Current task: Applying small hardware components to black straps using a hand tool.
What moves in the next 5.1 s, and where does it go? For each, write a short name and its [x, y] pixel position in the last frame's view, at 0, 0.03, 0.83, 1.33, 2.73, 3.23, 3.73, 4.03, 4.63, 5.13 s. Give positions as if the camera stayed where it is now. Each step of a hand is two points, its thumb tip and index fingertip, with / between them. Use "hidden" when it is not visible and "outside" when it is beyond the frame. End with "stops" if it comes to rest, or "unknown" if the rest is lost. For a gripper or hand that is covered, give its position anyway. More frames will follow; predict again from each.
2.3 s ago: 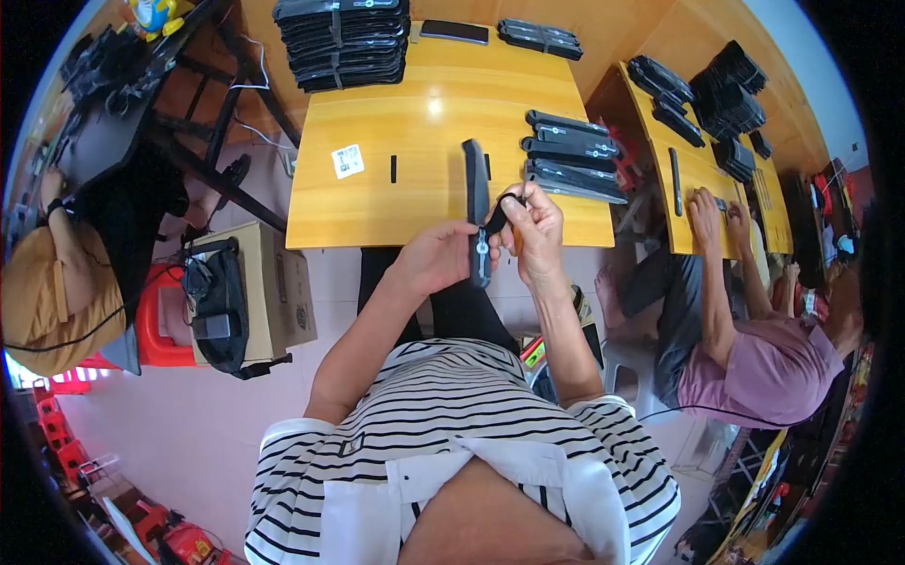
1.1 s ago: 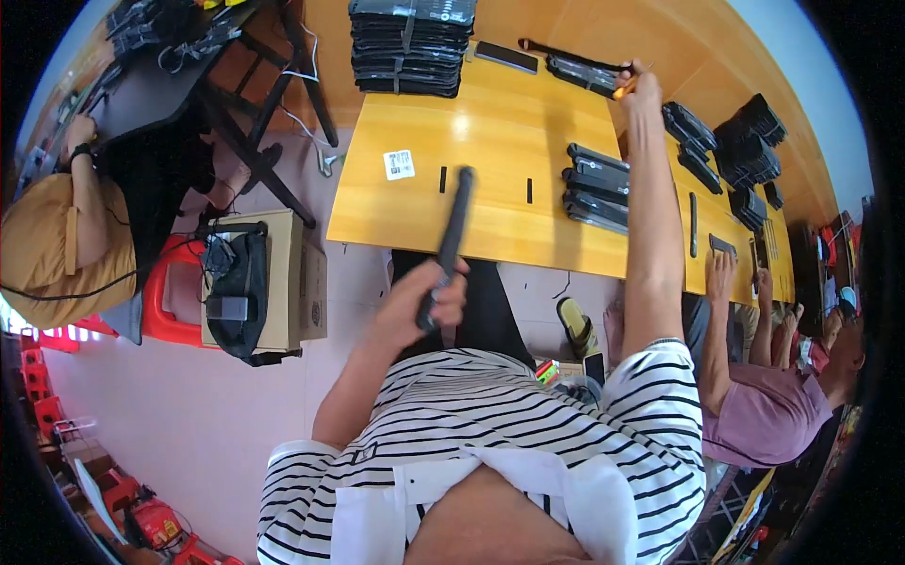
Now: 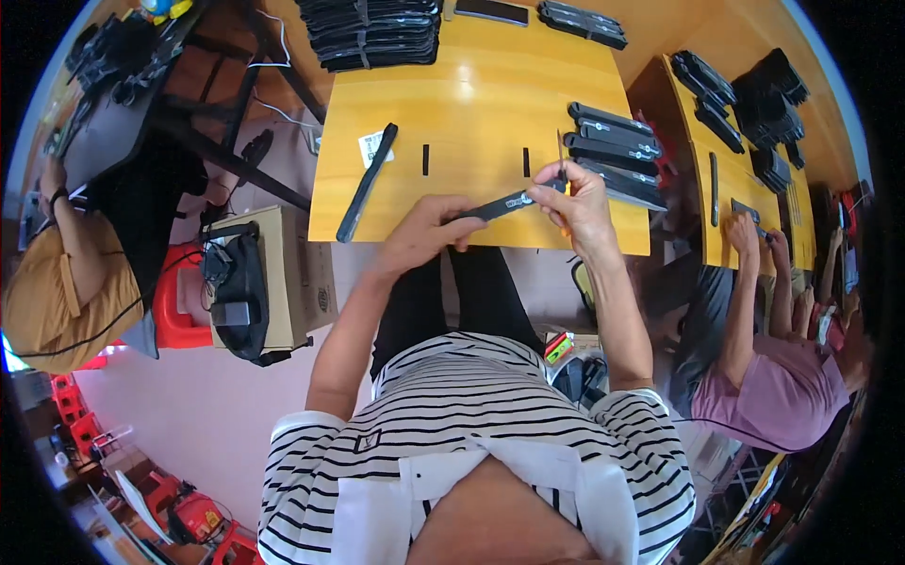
black strap with white logo: [498, 208] [499, 213] [471, 174] [473, 148] stops
yellow-handled awl: [563, 179] [566, 189] [553, 187] [547, 151] [541, 147] [537, 142] [519, 155] [502, 165] [521, 182] [496, 243]
left hand: [487, 225]/[483, 231] [477, 229]/[471, 237] [416, 162]/[419, 171] [424, 139]/[416, 147] [421, 144]/[410, 145] [419, 143]/[409, 138] [459, 157]/[455, 134] [484, 184]/[478, 148] [417, 182]/[387, 155] [372, 194]/[380, 199]
right hand: [528, 189]/[534, 181] [532, 197]/[538, 191] [531, 179]/[529, 176] [527, 149]/[530, 152] [528, 147]/[530, 147] [528, 144]/[532, 143] [521, 161]/[519, 146] [510, 171]/[504, 158] [522, 185]/[515, 169] [481, 245]/[479, 223]

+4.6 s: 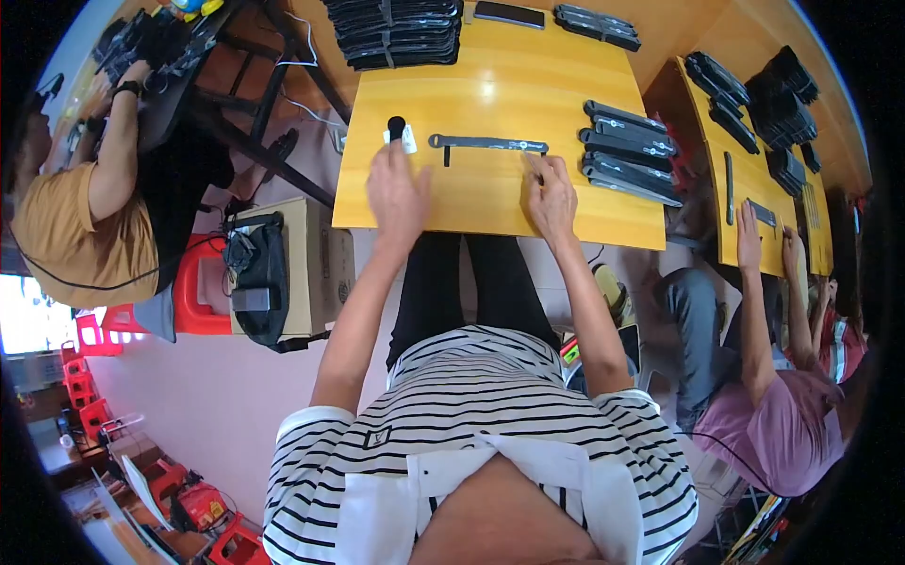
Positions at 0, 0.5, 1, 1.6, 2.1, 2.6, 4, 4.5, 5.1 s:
stack of black straps: [396, 133] [389, 176] [395, 173] [384, 158] [378, 158] [374, 167] [426, 173] [449, 176] [452, 176]
yellow-handled awl: [536, 174] [511, 232] [498, 213] [513, 220] [517, 222] [524, 251] [530, 231] [529, 240] [527, 239]
left hand: [435, 174]/[407, 147] [391, 182]/[400, 188] [443, 191]/[447, 180] [470, 174]/[468, 165] [480, 174]/[473, 165] [486, 183]/[477, 163] [482, 188]/[490, 180] [497, 197]/[509, 196] [499, 203]/[509, 196]
right hand: [537, 177]/[530, 161] [496, 233]/[495, 212] [465, 214]/[464, 201] [517, 227]/[502, 193] [518, 227]/[506, 190] [517, 225]/[508, 190] [532, 233]/[519, 200] [535, 238]/[514, 208] [531, 243]/[512, 206]

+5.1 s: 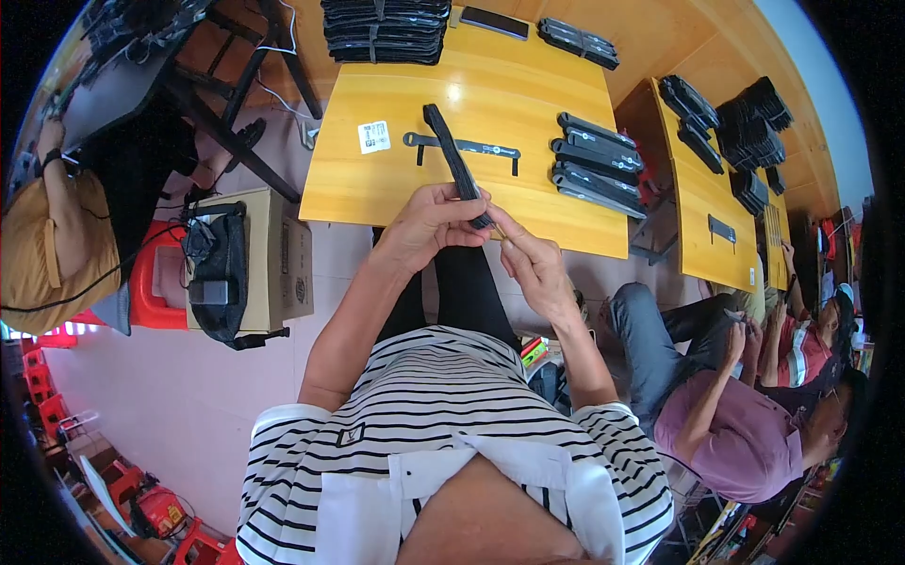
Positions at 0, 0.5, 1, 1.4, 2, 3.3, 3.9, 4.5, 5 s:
stack of black straps: [457, 164] [472, 182] [481, 177] [511, 202] [508, 198] [509, 196] [467, 187] [370, 176] [362, 169]
black strap with white logo: hidden hidden hidden [536, 216] [529, 216] [534, 125] [524, 74] [559, 76] [543, 106]
yellow-handled awl: [503, 240] [527, 249] [535, 241] [573, 205] [565, 218] [571, 99] [572, 33] [618, 38] [609, 117]
left hand: [479, 202]/[487, 196] [500, 231]/[506, 224] [511, 241]/[512, 229] [514, 261]/[522, 244] [508, 236]/[528, 235] [498, 221]/[515, 231] [436, 224]/[464, 239] [373, 200]/[387, 204] [367, 186]/[342, 165]
right hand: [506, 244]/[491, 206] [538, 219]/[514, 208] [513, 250]/[517, 243] [548, 205]/[551, 207] [546, 209]/[544, 199] [551, 77]/[557, 80] [550, 30]/[555, 32] [591, 28]/[593, 27] [569, 117]/[565, 111]

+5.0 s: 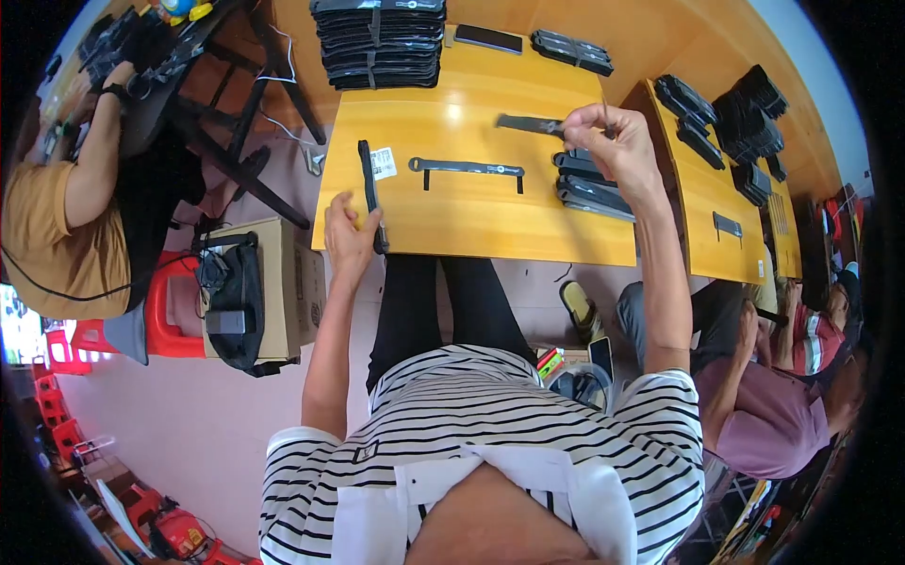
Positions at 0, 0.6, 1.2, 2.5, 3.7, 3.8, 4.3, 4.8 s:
stack of black straps: [371, 195] [374, 162] stops
black strap with white logo: [544, 126] [484, 230] [474, 205] [467, 177] stops
yellow-handled awl: [609, 131] [562, 219] [548, 202] [542, 183] stops
left hand: [377, 212]/[351, 193] [449, 235]/[444, 240] [435, 212]/[434, 215] [415, 170]/[412, 172] stops
right hand: [571, 134]/[566, 129] [540, 229]/[538, 218] [523, 198]/[522, 193] [522, 179]/[525, 184] stops

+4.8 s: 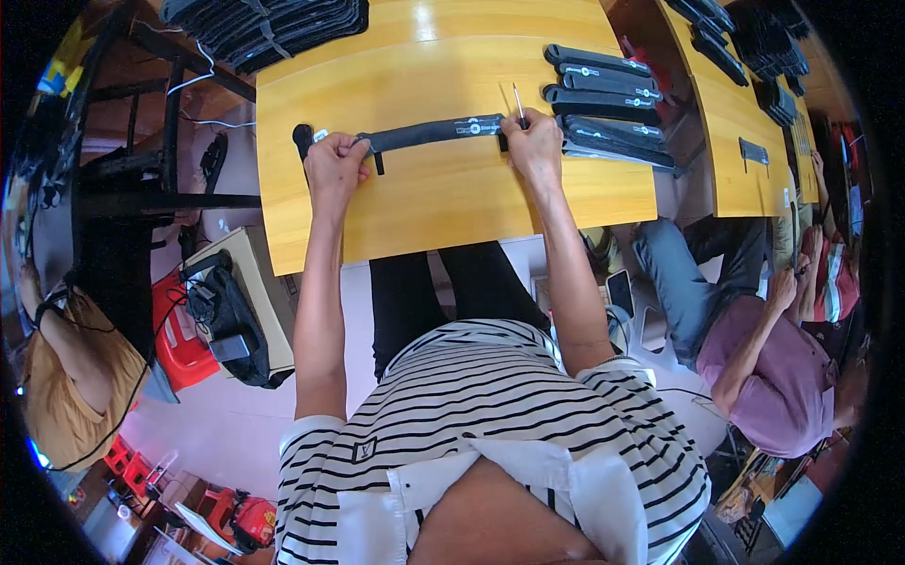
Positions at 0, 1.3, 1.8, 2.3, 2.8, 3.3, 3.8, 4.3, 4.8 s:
stack of black straps: [303, 144] [303, 144] [314, 184] [312, 192] [254, 218] [247, 206] [224, 218] [264, 213] [400, 114]
black strap with white logo: [431, 134] [433, 136] [427, 150] [431, 237] stops
yellow-handled awl: [523, 120] [520, 114] [511, 135] [436, 248] [405, 287] [388, 268] [517, 262] [538, 227] [512, 116]
left hand: [365, 141]/[361, 147] [365, 136]/[350, 136] [333, 208]/[304, 209] [337, 218]/[342, 199] [285, 256]/[292, 218] [304, 253]/[298, 220] [242, 246]/[241, 214] [287, 244]/[294, 210] [423, 132]/[425, 129]
right hand: [506, 120]/[511, 127] [509, 117]/[515, 117] [502, 128]/[505, 132] [404, 256]/[402, 239] [368, 291]/[356, 265] [366, 271]/[369, 259] [522, 273]/[523, 266] [522, 224]/[524, 221] [510, 122]/[517, 119]

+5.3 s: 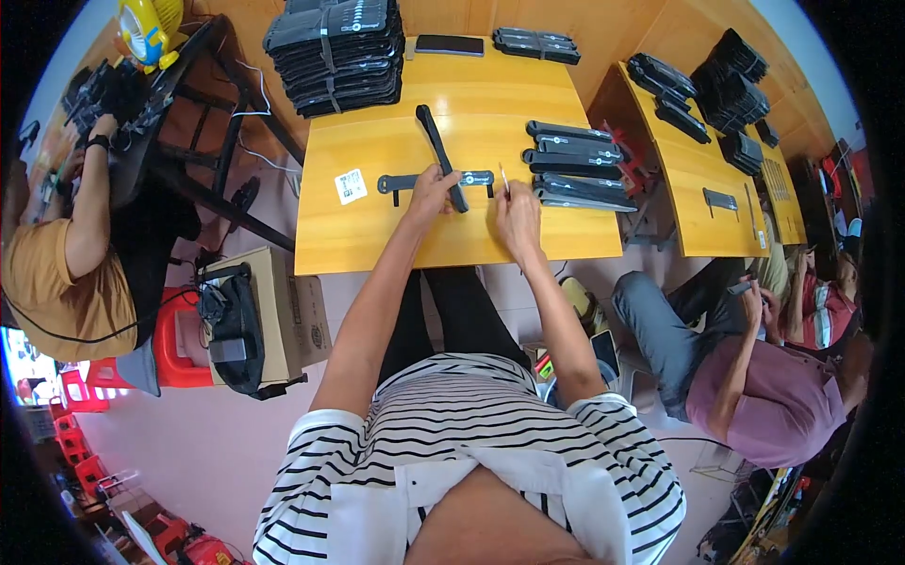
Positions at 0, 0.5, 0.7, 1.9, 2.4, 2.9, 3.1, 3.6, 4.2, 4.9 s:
stack of black straps: [443, 158] [408, 166] [377, 183] [291, 220] [289, 220] [292, 255] [283, 261] [336, 303] [316, 230] [341, 208]
yellow-handled awl: [506, 188] [554, 289] [512, 278] [401, 253] [403, 255] [405, 250] [402, 257] [419, 281] [437, 267] [438, 258]
left hand: [460, 173]/[457, 177] [425, 175]/[432, 171] [400, 190]/[404, 181] [345, 223]/[328, 210] [352, 224]/[330, 210] [364, 235]/[346, 219] [376, 235]/[360, 218] [392, 242]/[377, 224] [400, 237]/[399, 221] [391, 227]/[403, 225]
right hand: [506, 191]/[511, 194] [543, 291]/[539, 277] [507, 272]/[495, 248] [409, 261]/[385, 223] [409, 260]/[387, 221] [407, 259]/[387, 223] [403, 262]/[386, 226] [409, 261]/[394, 227] [429, 258]/[417, 230] [434, 259]/[422, 239]

